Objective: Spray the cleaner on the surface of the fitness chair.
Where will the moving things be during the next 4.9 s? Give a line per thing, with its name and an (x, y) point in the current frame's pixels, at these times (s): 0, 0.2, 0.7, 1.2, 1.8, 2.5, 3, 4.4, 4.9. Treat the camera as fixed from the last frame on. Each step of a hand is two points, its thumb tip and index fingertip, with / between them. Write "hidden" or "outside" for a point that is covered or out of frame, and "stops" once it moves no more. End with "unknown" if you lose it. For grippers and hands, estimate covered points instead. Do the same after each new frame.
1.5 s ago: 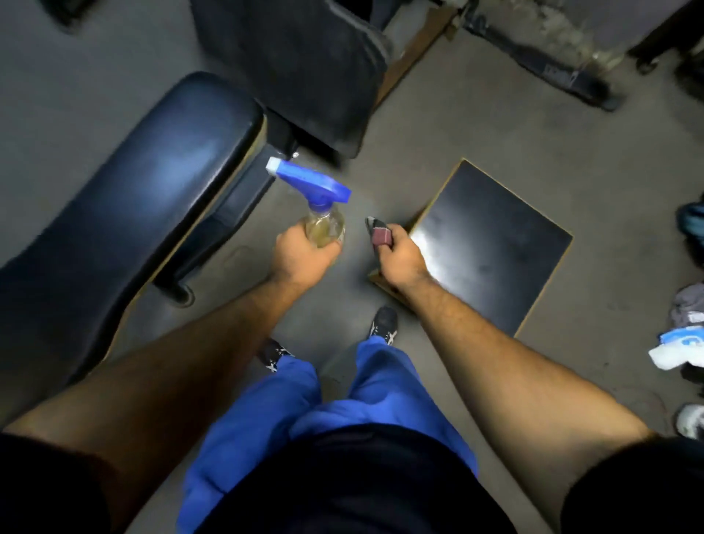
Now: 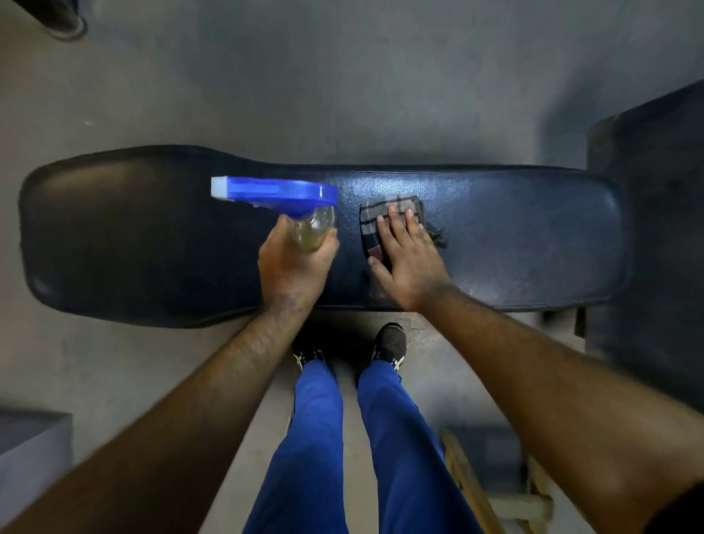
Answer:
spray bottle with blue nozzle: (307, 218) (304, 216) (264, 214) (122, 214) (95, 228) (186, 250) (278, 267) (355, 372) (244, 372)
left hand: (333, 228)/(314, 223) (331, 240)/(313, 221) (219, 258)/(208, 234) (75, 229)/(49, 210) (87, 231)/(48, 217) (189, 239)/(151, 212) (273, 253)/(240, 221) (271, 292)/(241, 264) (130, 276)/(104, 254)
right hand: (371, 257)/(383, 216) (368, 238)/(374, 220) (228, 221)/(213, 184) (29, 184)/(73, 186) (20, 195)/(36, 195) (122, 196)/(140, 205) (230, 197)/(246, 212) (314, 320)/(333, 332) (194, 316)/(212, 329)

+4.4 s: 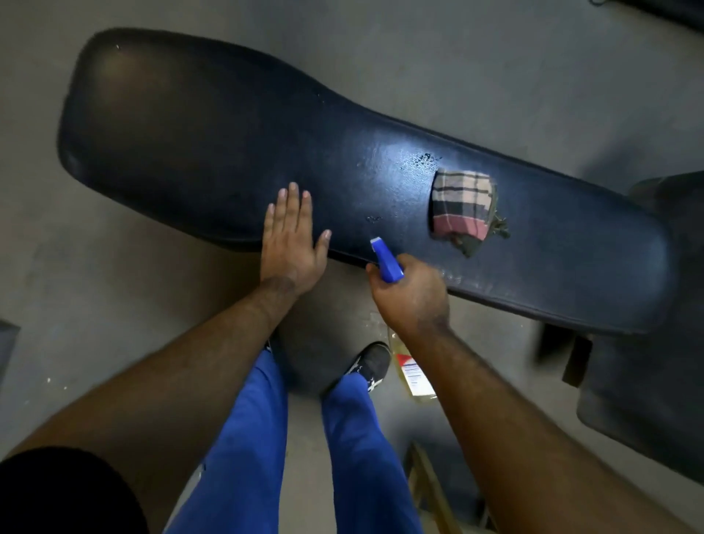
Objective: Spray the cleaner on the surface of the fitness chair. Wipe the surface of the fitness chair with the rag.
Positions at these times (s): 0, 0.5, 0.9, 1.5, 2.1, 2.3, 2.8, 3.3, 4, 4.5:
spray bottle with blue nozzle: (404, 330) (315, 301) (264, 260) (219, 208) (251, 258) (267, 260) (507, 258) (622, 207) (620, 230) (620, 230)
left hand: (325, 232)/(303, 194) (183, 169)/(160, 139) (119, 147)/(102, 121) (101, 136)/(73, 116) (145, 174)/(113, 141) (170, 173)/(147, 134) (453, 191)/(441, 151) (644, 245)/(626, 221) (541, 249)/(534, 222) (394, 194)/(389, 152)
right hand: (373, 266)/(390, 283) (251, 224)/(269, 241) (175, 177)/(190, 189) (104, 124)/(119, 131) (155, 159)/(179, 177) (171, 156)/(198, 175) (541, 153)/(548, 171) outside (577, 268)/(588, 267) (444, 211)/(458, 174)

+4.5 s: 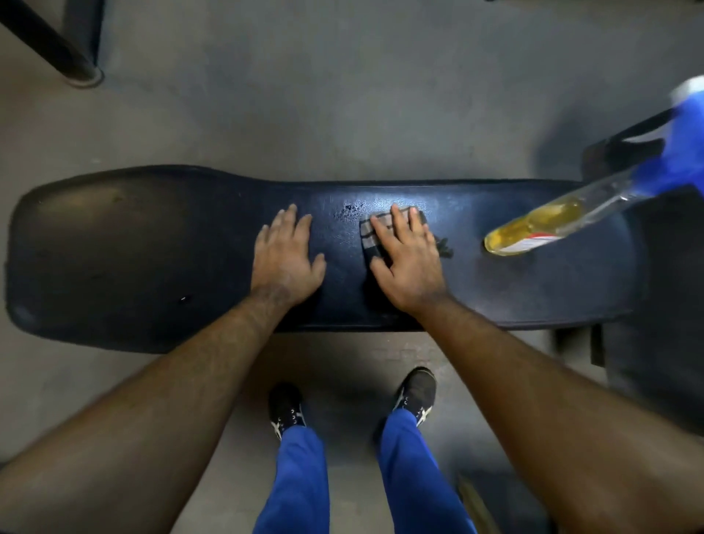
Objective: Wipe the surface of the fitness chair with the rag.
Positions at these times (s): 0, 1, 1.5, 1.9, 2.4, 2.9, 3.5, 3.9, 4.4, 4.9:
folded plaid rag: (395, 236) (371, 196) (335, 246) (337, 257) (343, 268) (346, 245) (317, 207) (302, 188) (309, 218) (284, 296)
left hand: (322, 254)/(306, 216) (272, 258)/(255, 227) (272, 258)/(257, 227) (271, 258)/(256, 227) (221, 261)/(213, 230) (222, 260)/(207, 227) (221, 260)/(209, 227) (220, 260)/(206, 228) (220, 262)/(209, 230) (207, 261)/(207, 231)
right hand: (374, 257)/(378, 215) (348, 213)/(351, 182) (303, 271)/(304, 236) (314, 290)/(312, 255) (295, 289)/(317, 257) (302, 263)/(320, 230) (282, 228)/(287, 195) (257, 205)/(265, 172) (272, 247)/(274, 209) (234, 327)/(238, 286)

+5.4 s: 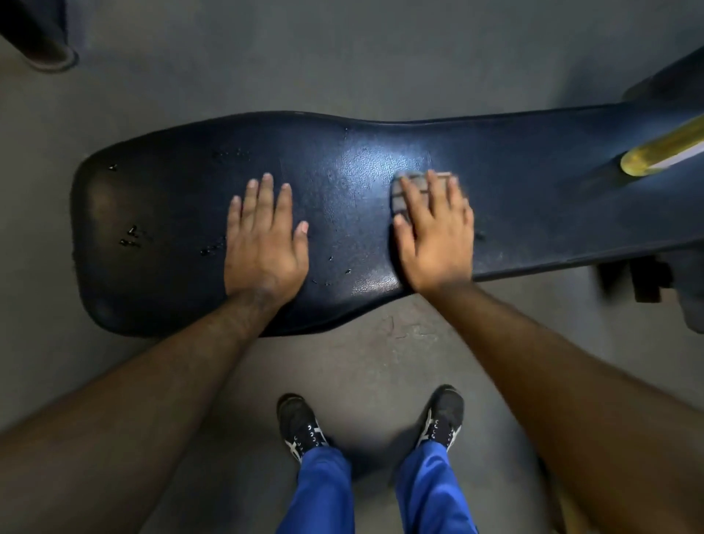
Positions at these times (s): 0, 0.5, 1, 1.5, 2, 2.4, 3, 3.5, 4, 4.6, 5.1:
folded plaid rag: (428, 203) (353, 226) (365, 132) (347, 117) (345, 205) (385, 230) (325, 203) (257, 166) (274, 114) (305, 154) (278, 267)
left hand: (300, 221)/(279, 185) (298, 221)/(272, 184) (298, 220)/(271, 182) (298, 221)/(273, 184) (288, 221)/(274, 189) (255, 231)/(251, 189) (217, 226)/(191, 186) (217, 224)/(188, 186) (215, 225)/(186, 186) (209, 225)/(187, 189) (177, 235)/(177, 206)
right hand: (396, 220)/(404, 180) (341, 265)/(330, 223) (340, 150)/(344, 120) (327, 135)/(321, 100) (336, 235)/(325, 198) (356, 247)/(371, 207) (294, 234)/(304, 180) (238, 206)/(237, 159) (245, 131)/(247, 98) (276, 179)/(288, 139) (263, 299)/(266, 252)

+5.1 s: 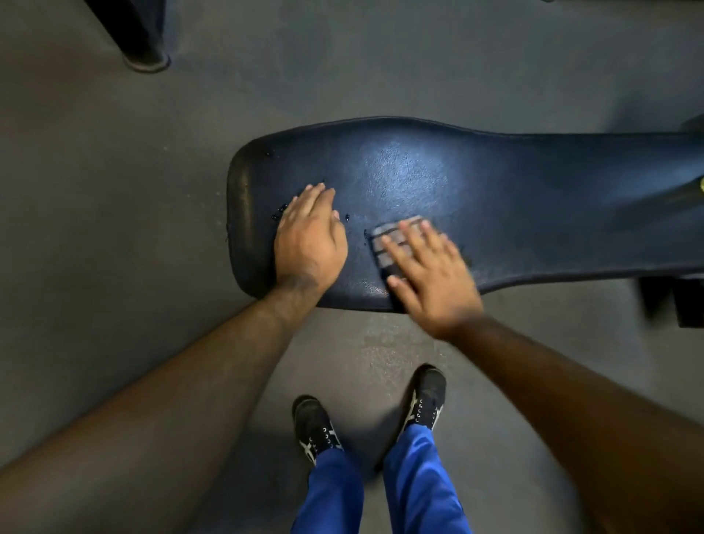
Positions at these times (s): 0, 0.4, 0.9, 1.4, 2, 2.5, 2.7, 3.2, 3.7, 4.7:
folded plaid rag: (407, 249) (404, 218) (345, 224) (335, 161) (258, 155) (269, 149) (279, 141) (250, 214) (291, 284) (290, 225)
left hand: (330, 213)/(325, 190) (302, 228)/(281, 196) (292, 225)/(264, 196) (289, 223)/(261, 195) (277, 223)/(247, 201) (276, 226)/(246, 204) (270, 229)/(249, 207) (222, 282)/(212, 257) (237, 307)/(224, 287) (269, 244)/(254, 221)
right hand: (394, 276)/(393, 236) (375, 233)/(391, 198) (344, 259)/(325, 223) (311, 191)/(309, 152) (260, 183)/(234, 162) (262, 179)/(240, 157) (271, 164)/(251, 140) (257, 245)/(229, 225) (301, 333)/(272, 318) (315, 212)/(297, 187)

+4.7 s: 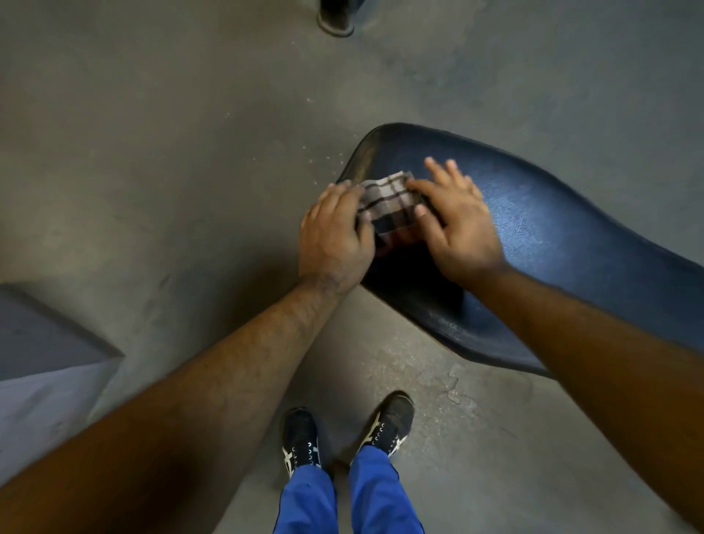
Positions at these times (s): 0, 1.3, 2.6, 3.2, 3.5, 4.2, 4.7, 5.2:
folded plaid rag: (391, 209) (375, 193) (440, 139) (421, 147) (419, 175) (428, 241) (498, 272) (498, 177)
left hand: (366, 215)/(363, 190) (397, 209)/(385, 175) (464, 145)/(449, 119) (439, 162)/(426, 129) (445, 193)/(432, 157) (449, 256)/(433, 218) (515, 293)/(506, 249) (513, 190)/(500, 155)
right hand: (420, 210)/(415, 180) (470, 211)/(476, 188) (491, 205)/(518, 180) (510, 210)/(513, 179) (518, 234)/(516, 202) (547, 298)/(544, 272) (574, 266)/(595, 241) (582, 261)/(596, 237)

